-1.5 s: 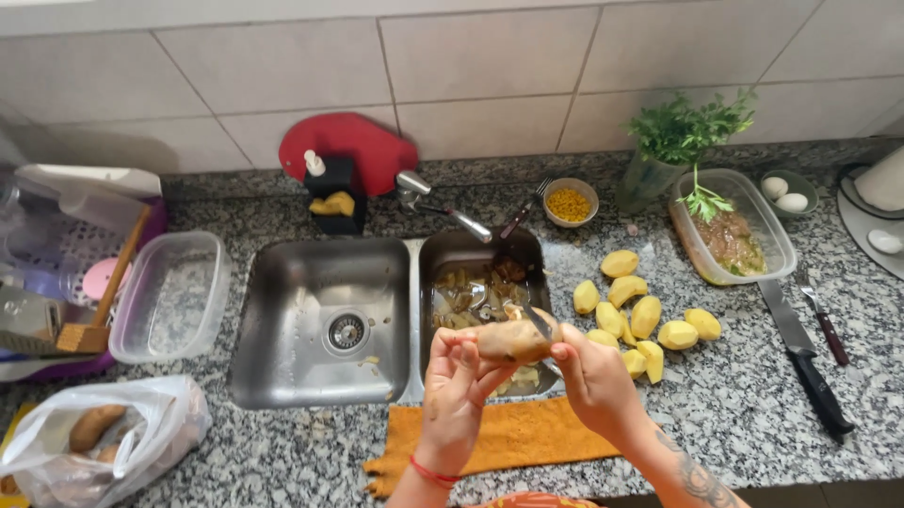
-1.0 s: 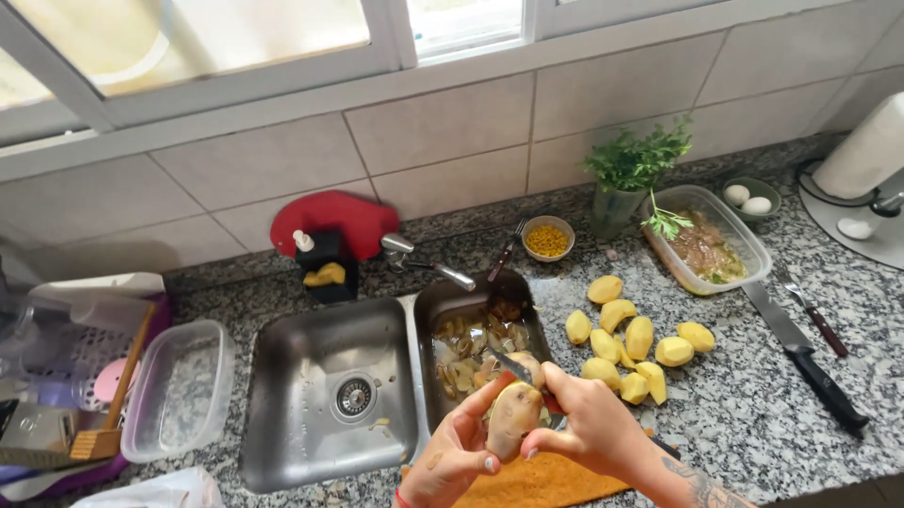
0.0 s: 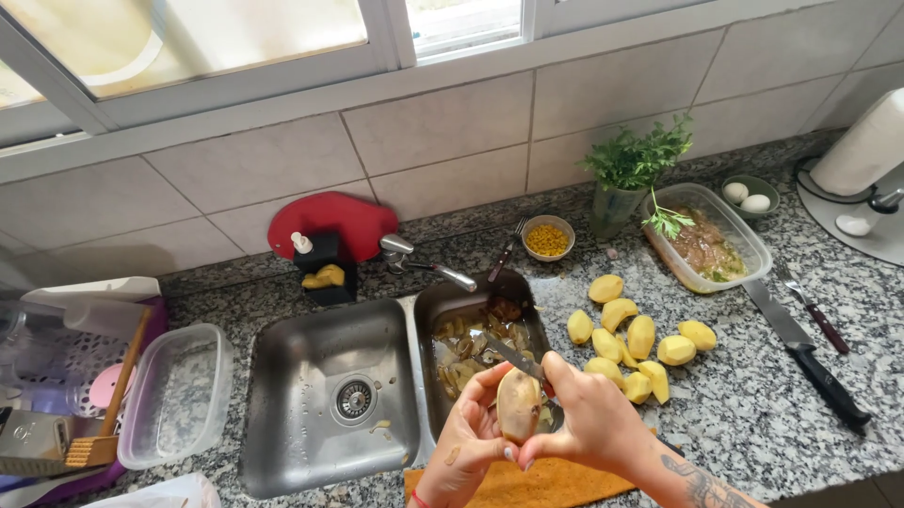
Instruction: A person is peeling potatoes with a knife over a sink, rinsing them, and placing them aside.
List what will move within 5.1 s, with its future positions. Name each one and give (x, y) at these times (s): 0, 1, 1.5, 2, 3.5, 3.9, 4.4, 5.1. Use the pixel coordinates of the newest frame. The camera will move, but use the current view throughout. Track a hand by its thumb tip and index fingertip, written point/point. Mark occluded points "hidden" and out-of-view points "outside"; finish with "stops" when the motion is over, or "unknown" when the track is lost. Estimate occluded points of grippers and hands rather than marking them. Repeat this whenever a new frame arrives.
long potato: (518, 404) (491, 389) (496, 391) (507, 395) (500, 389) (495, 412) (505, 421) (495, 397)
wooden-handled paring knife: (524, 364) (498, 403) (519, 360) (520, 349) (499, 391) (510, 376) (493, 380) (495, 403)
left hand: (524, 443)/(510, 365) (505, 418)/(472, 369) (510, 415)/(471, 375) (524, 417)/(485, 404) (524, 431)/(484, 359) (508, 461)/(486, 368) (514, 471)/(501, 375) (525, 434)/(481, 369)
right hand: (517, 464)/(556, 387) (516, 417)/(533, 422) (513, 400)/(547, 397) (512, 409)/(546, 396) (518, 419)/(539, 415) (501, 453)/(542, 408) (500, 465)/(536, 406) (517, 426)/(542, 419)

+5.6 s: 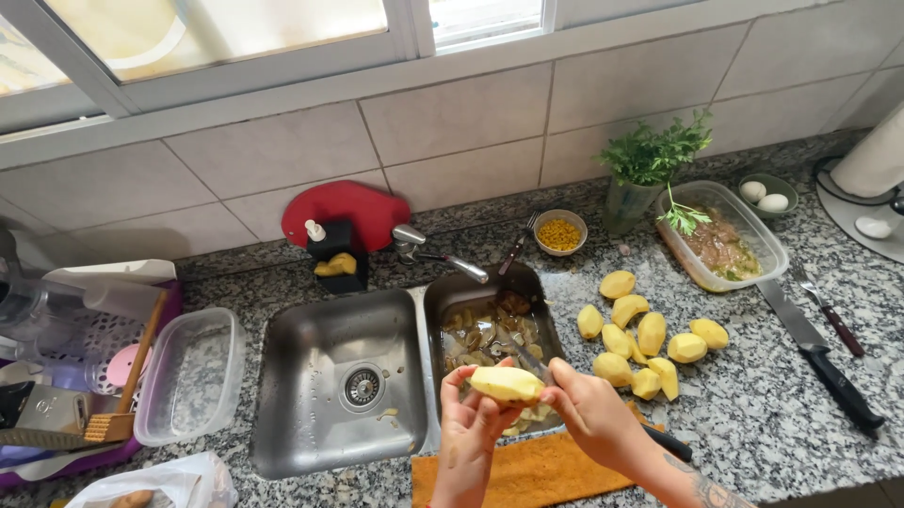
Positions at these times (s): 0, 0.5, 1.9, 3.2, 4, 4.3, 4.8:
long potato: (506, 384) (515, 383) (522, 375) (522, 390) (514, 372) (513, 372) (519, 391)
wooden-handled paring knife: (531, 361) (531, 348) (512, 372) (527, 351) (503, 363) (502, 373) (506, 380)
left hand: (502, 399)/(480, 368) (518, 400)/(500, 376) (525, 410)/(515, 352) (528, 410)/(526, 358) (524, 384)/(512, 344) (506, 387)/(503, 337) (507, 422)/(517, 360)
right hand: (541, 393)/(562, 400) (538, 394)/(565, 384) (524, 419)/(554, 394) (515, 424)/(558, 376) (519, 407)/(549, 379) (522, 405)/(541, 379) (520, 432)/(549, 400)

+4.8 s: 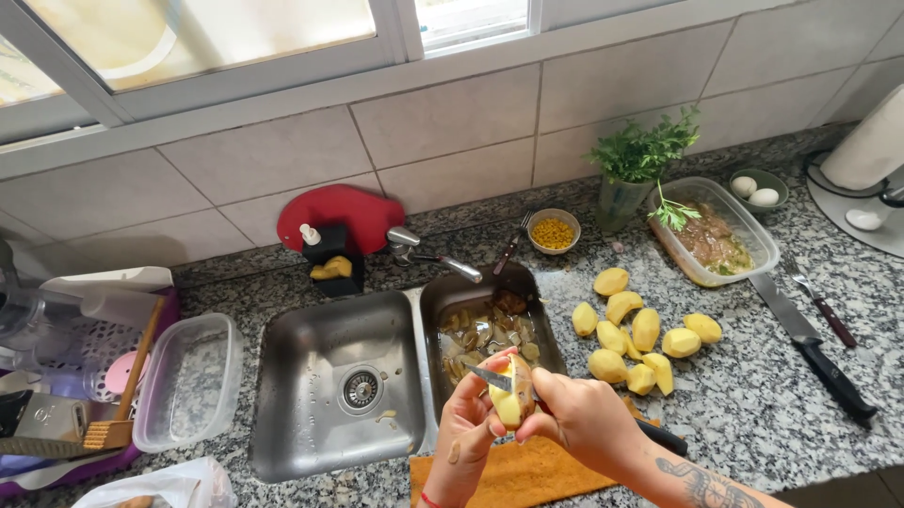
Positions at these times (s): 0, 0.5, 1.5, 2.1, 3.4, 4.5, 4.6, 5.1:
long potato: (511, 391) (510, 383) (504, 408) (482, 394) (476, 405) (486, 405) (484, 395) (508, 365)
wooden-handled paring knife: (500, 381) (496, 389) (495, 386) (474, 421) (474, 425) (475, 424) (484, 403) (539, 417)
left hand: (499, 421)/(509, 361) (508, 402)/(508, 379) (490, 378)/(513, 381) (458, 377)/(486, 374) (447, 392)/(461, 387) (467, 390)/(491, 383) (454, 389)/(484, 382) (468, 341)/(475, 331)
right hand: (515, 431)/(543, 400) (520, 402)/(551, 401) (496, 458)/(532, 405) (494, 433)/(522, 430) (491, 440)/(519, 431) (492, 430)/(519, 424) (502, 405)/(519, 425) (502, 361)/(505, 368)

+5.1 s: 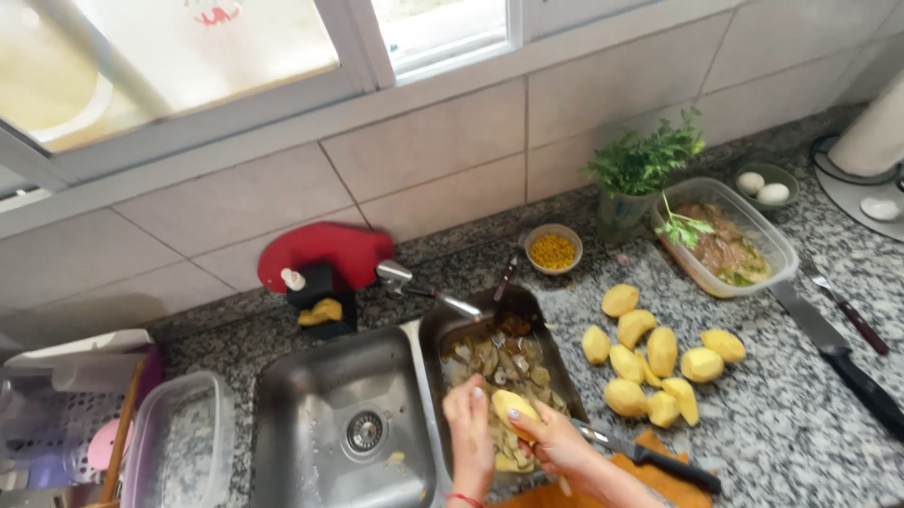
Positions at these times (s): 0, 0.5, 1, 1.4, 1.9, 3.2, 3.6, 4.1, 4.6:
long potato: (514, 411) (490, 366) (470, 329) (495, 328) (479, 338) (483, 335) (467, 336) (487, 344) (479, 331)
wooden-handled paring knife: (554, 468) hidden hidden hidden hidden (512, 315) (517, 308) (493, 325) (520, 329)
left hand: (468, 390)/(476, 373) (401, 272)/(395, 261) (400, 284)/(387, 260) (489, 315)/(496, 319) (469, 325)/(479, 323) (470, 315)/(479, 311) (455, 320)/(467, 320) (488, 331)/(496, 332) (496, 324)/(483, 316)

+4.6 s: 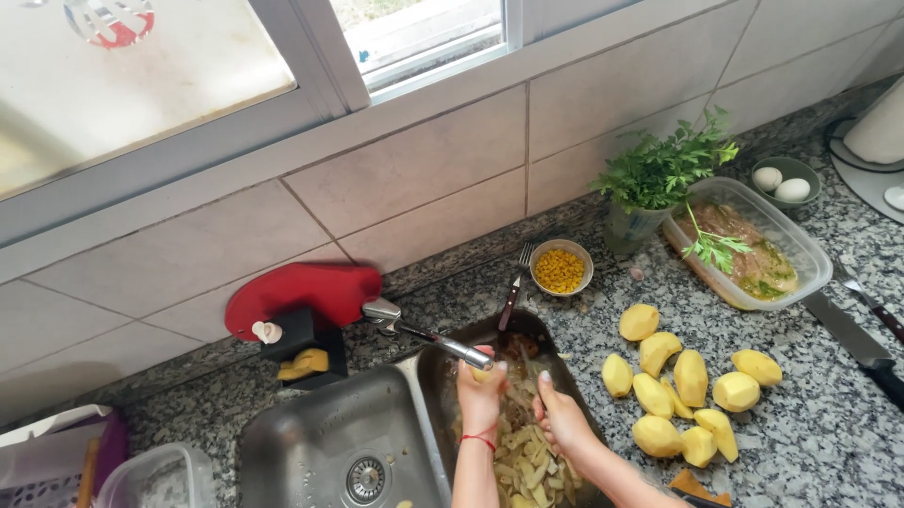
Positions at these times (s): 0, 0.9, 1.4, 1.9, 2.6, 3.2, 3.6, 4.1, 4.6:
long potato: (483, 371) (506, 396) hidden hidden hidden hidden hidden hidden hidden
wooden-handled paring knife: (530, 370) (578, 437) (564, 459) (550, 482) (734, 471) (530, 371) (515, 366) (520, 369) (505, 356)
plump peeled potato: (657, 436) (657, 436) (657, 436) (657, 436) (599, 417) (499, 387) (500, 391) (502, 398) (493, 394)
left hand: (502, 362)/(487, 353) (490, 360)/(505, 362) (424, 425)/(424, 407) unknown
right hand: (542, 370)/(542, 414) (579, 440)/(585, 480) unknown

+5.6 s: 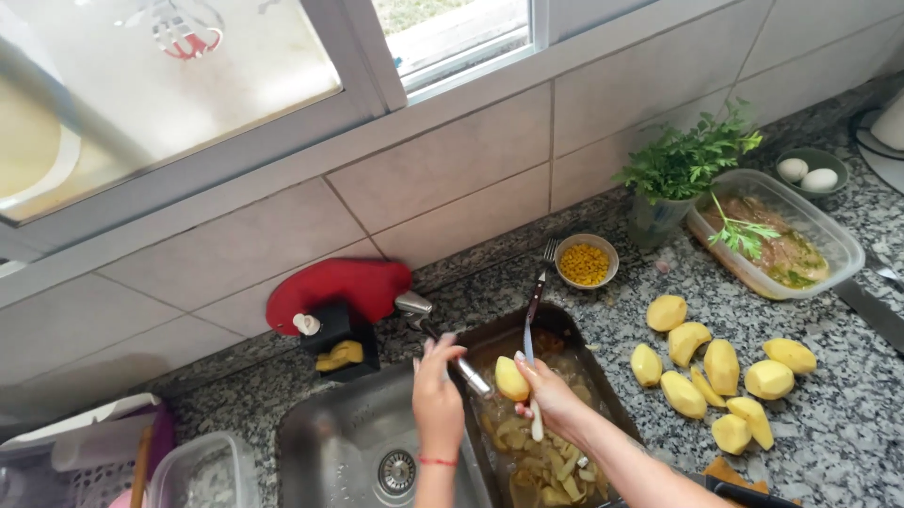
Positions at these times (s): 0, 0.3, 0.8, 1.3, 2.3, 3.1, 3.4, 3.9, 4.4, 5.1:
wooden-handled paring knife: (530, 357) (515, 368) (511, 401) (507, 435) (626, 479) hidden hidden hidden (496, 368) (600, 360)
plump peeled potato: (511, 378) (494, 405) (347, 469) outside hidden hidden outside outside outside hidden
small peeled potato: (646, 364) (646, 364) (646, 364) (646, 364) (570, 364) (504, 400) (508, 398) (501, 399) hidden hidden
oval peeled potato: (682, 394) (682, 394) (682, 394) (682, 394) (682, 394) (681, 389) (651, 389) (603, 389) (495, 401) (523, 411)
left hand: (449, 380)/(457, 362) (483, 392)/(492, 385) (495, 415)/(499, 408) outside (588, 370)/(580, 357) (515, 382)/(503, 380) (496, 371)/(504, 380) (514, 394)/(493, 381) (222, 507)/(204, 500) (523, 379)/(526, 400)
right hand: (514, 353)/(511, 369) (519, 392)/(515, 401) (582, 476)/(570, 434) (529, 447)/(503, 425) (639, 501)/(634, 496) (690, 404)/(688, 388) (666, 406)/(671, 375) (593, 411)/(599, 391) (495, 394)/(476, 402) (602, 369)/(599, 378)

